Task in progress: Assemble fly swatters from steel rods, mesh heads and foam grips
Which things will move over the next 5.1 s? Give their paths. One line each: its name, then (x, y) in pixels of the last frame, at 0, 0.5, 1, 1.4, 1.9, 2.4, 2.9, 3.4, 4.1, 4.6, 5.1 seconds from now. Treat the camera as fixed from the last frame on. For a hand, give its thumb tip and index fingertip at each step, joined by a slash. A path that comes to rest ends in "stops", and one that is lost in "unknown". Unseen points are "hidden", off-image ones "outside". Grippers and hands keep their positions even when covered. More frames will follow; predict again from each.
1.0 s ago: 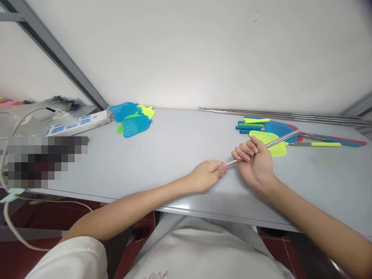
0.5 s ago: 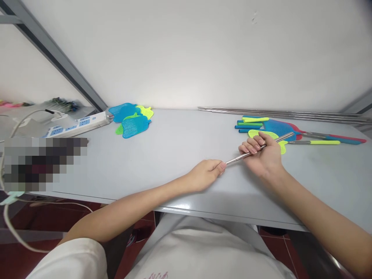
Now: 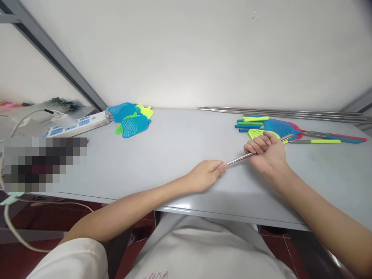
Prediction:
telescopic steel rod: (250, 155) (245, 158) (243, 162) (243, 159) (239, 161) (239, 161) (238, 161) (237, 163) (236, 165) stops
left hand: (228, 164)/(217, 176) (225, 165)/(216, 177) (225, 168)/(217, 179) (227, 167)/(218, 179) (228, 167)/(221, 181) (228, 168)/(221, 181) (229, 169)/(220, 183) (231, 171)/(219, 183) (232, 176)/(216, 182) (232, 179)/(216, 183) (232, 180)/(217, 184)
right hand: (263, 134)/(270, 146) (256, 140)/(262, 152) (251, 144)/(258, 156) (252, 141)/(259, 153) (248, 143)/(256, 152) (247, 143)/(255, 151) (245, 144)/(255, 152) (245, 144)/(254, 151) (242, 145)/(251, 151) stops

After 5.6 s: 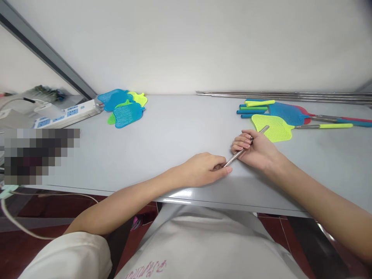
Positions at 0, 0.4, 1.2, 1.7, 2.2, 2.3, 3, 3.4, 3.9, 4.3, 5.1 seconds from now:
left hand: (232, 169)/(215, 174) (232, 170)/(215, 174) (233, 172)/(215, 174) (233, 172)/(215, 174) (233, 173)/(215, 174) (233, 173)/(215, 174) (234, 173)/(215, 174) (234, 174)/(215, 173) (234, 174)/(215, 174) (233, 173)/(215, 174) (227, 161)/(212, 171)
right hand: (241, 132)/(251, 139) (241, 132)/(251, 139) (240, 132)/(250, 139) (239, 133)/(250, 139) (239, 133)/(250, 139) (239, 133)/(250, 139) (239, 133)/(250, 140) (238, 133)/(250, 140) (238, 134)/(249, 140) (238, 133)/(249, 139) (257, 126)/(262, 132)

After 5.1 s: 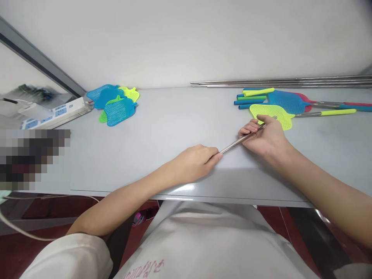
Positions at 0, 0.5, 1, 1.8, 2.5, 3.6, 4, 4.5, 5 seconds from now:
right hand: (255, 117)/(260, 122) (257, 118)/(261, 124) (253, 120)/(260, 124) (245, 122)/(254, 125) (238, 125)/(249, 129) (234, 127)/(244, 130) stops

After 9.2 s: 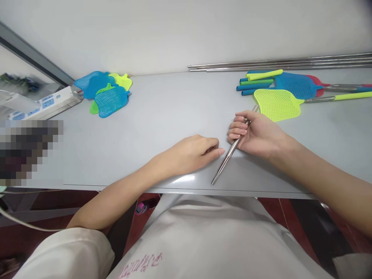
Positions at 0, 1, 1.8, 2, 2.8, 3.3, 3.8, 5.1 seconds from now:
telescopic steel rod: (235, 144) (235, 144) (235, 144) (234, 143) (223, 142) (223, 137) (221, 130) (221, 134)
left hand: (224, 152)/(208, 159) (224, 151)/(208, 159) (223, 151)/(209, 160) (224, 151)/(209, 159) (222, 149)/(208, 158) (218, 144)/(207, 154) (207, 137)/(201, 145) (217, 141)/(206, 150)
right hand: (234, 117)/(245, 120) (233, 117)/(245, 120) (234, 116)/(246, 120) (235, 115)/(247, 119) (247, 106)/(252, 111) (261, 101)/(269, 103) (259, 104)/(269, 112) (259, 105)/(268, 113)

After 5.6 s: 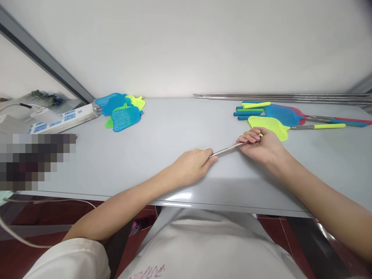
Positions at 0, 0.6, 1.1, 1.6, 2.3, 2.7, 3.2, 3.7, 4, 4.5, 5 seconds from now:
telescopic steel rod: (222, 151) (222, 153) (222, 159) (219, 163) (218, 165) stops
left hand: (218, 158)/(209, 165) (219, 158)/(207, 168) (222, 165)/(207, 171) (223, 166)/(208, 170) stops
right hand: (252, 131)/(260, 134) (251, 131)/(259, 134) (243, 134)/(252, 137) (239, 136)/(248, 138) (237, 136)/(246, 139) stops

